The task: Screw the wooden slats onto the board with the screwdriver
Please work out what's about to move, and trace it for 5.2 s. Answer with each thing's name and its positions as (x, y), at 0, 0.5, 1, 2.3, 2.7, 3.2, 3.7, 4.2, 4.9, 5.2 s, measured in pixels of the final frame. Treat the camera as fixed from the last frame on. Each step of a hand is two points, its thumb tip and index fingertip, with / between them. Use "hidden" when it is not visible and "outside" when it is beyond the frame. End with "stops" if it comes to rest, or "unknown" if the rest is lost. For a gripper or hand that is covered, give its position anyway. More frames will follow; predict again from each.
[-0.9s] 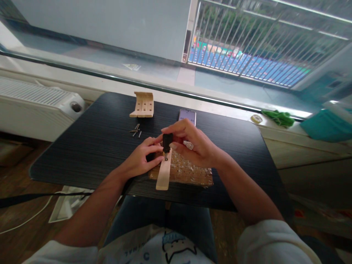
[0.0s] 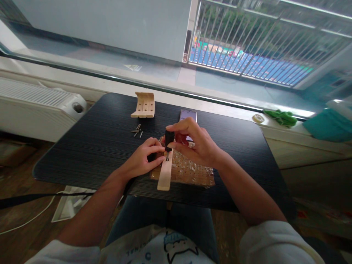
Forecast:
right hand: (170, 145)/(166, 132) (169, 145)/(167, 132) (168, 145)/(168, 132) (173, 145)/(166, 137) (175, 143)/(170, 138) stops

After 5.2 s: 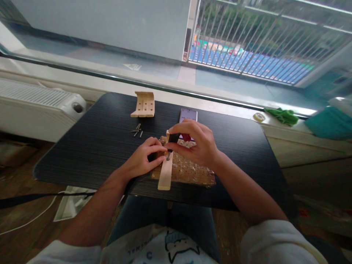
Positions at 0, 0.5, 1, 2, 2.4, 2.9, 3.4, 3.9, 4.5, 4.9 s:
right hand: (167, 144)/(169, 136) (173, 144)/(164, 136) (173, 145)/(160, 133) (167, 150)/(163, 138) (167, 150)/(164, 136) (166, 149)/(167, 135) (165, 149)/(167, 135) (172, 147)/(166, 136) (173, 147)/(166, 135) (171, 149)/(161, 136)

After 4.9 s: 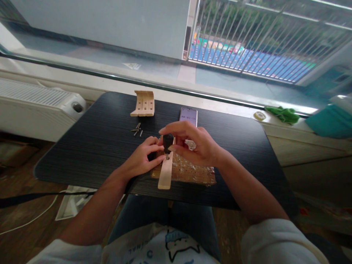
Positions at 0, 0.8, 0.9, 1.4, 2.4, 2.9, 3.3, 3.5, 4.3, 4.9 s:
right hand: (171, 147)/(160, 135) (167, 150)/(162, 134) (167, 149)/(163, 134) (164, 146)/(164, 131) (169, 150)/(155, 138) (168, 151)/(155, 141) (167, 152)/(157, 139) (166, 152)/(158, 138) (165, 148)/(165, 136) (164, 152)/(159, 138)

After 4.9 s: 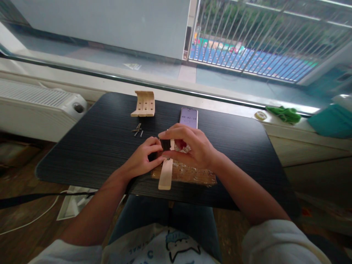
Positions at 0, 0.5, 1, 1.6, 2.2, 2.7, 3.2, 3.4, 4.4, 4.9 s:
right hand: (164, 153)/(159, 138) (171, 148)/(159, 140) (170, 149)/(159, 140) (166, 151)/(162, 139) (165, 148)/(166, 138) (164, 149)/(165, 139) (165, 153)/(162, 140) (169, 151)/(159, 142) (167, 152)/(165, 139) (164, 151)/(166, 139)

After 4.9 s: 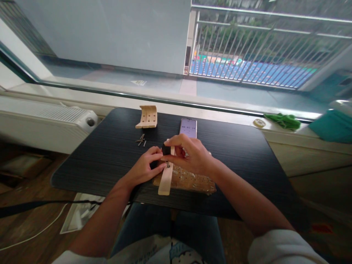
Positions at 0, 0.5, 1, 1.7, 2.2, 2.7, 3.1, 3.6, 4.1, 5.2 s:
right hand: (162, 158)/(164, 147) (162, 157)/(165, 147) (162, 157)/(162, 147) (168, 157)/(159, 150) (166, 159)/(159, 151) (164, 160)/(160, 150) (163, 160)/(161, 149) (162, 160)/(162, 149) (166, 158)/(158, 149) (165, 156)/(151, 152)

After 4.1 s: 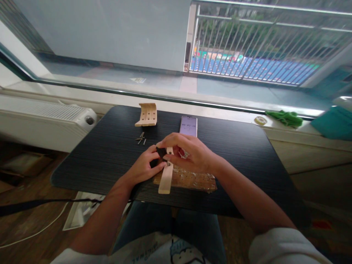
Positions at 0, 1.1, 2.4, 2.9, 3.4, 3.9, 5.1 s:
right hand: (166, 157)/(158, 148) (165, 155)/(150, 150) (162, 160)/(156, 149) (162, 160)/(158, 149) (166, 158)/(153, 149) (165, 158)/(157, 147) (162, 159)/(160, 148)

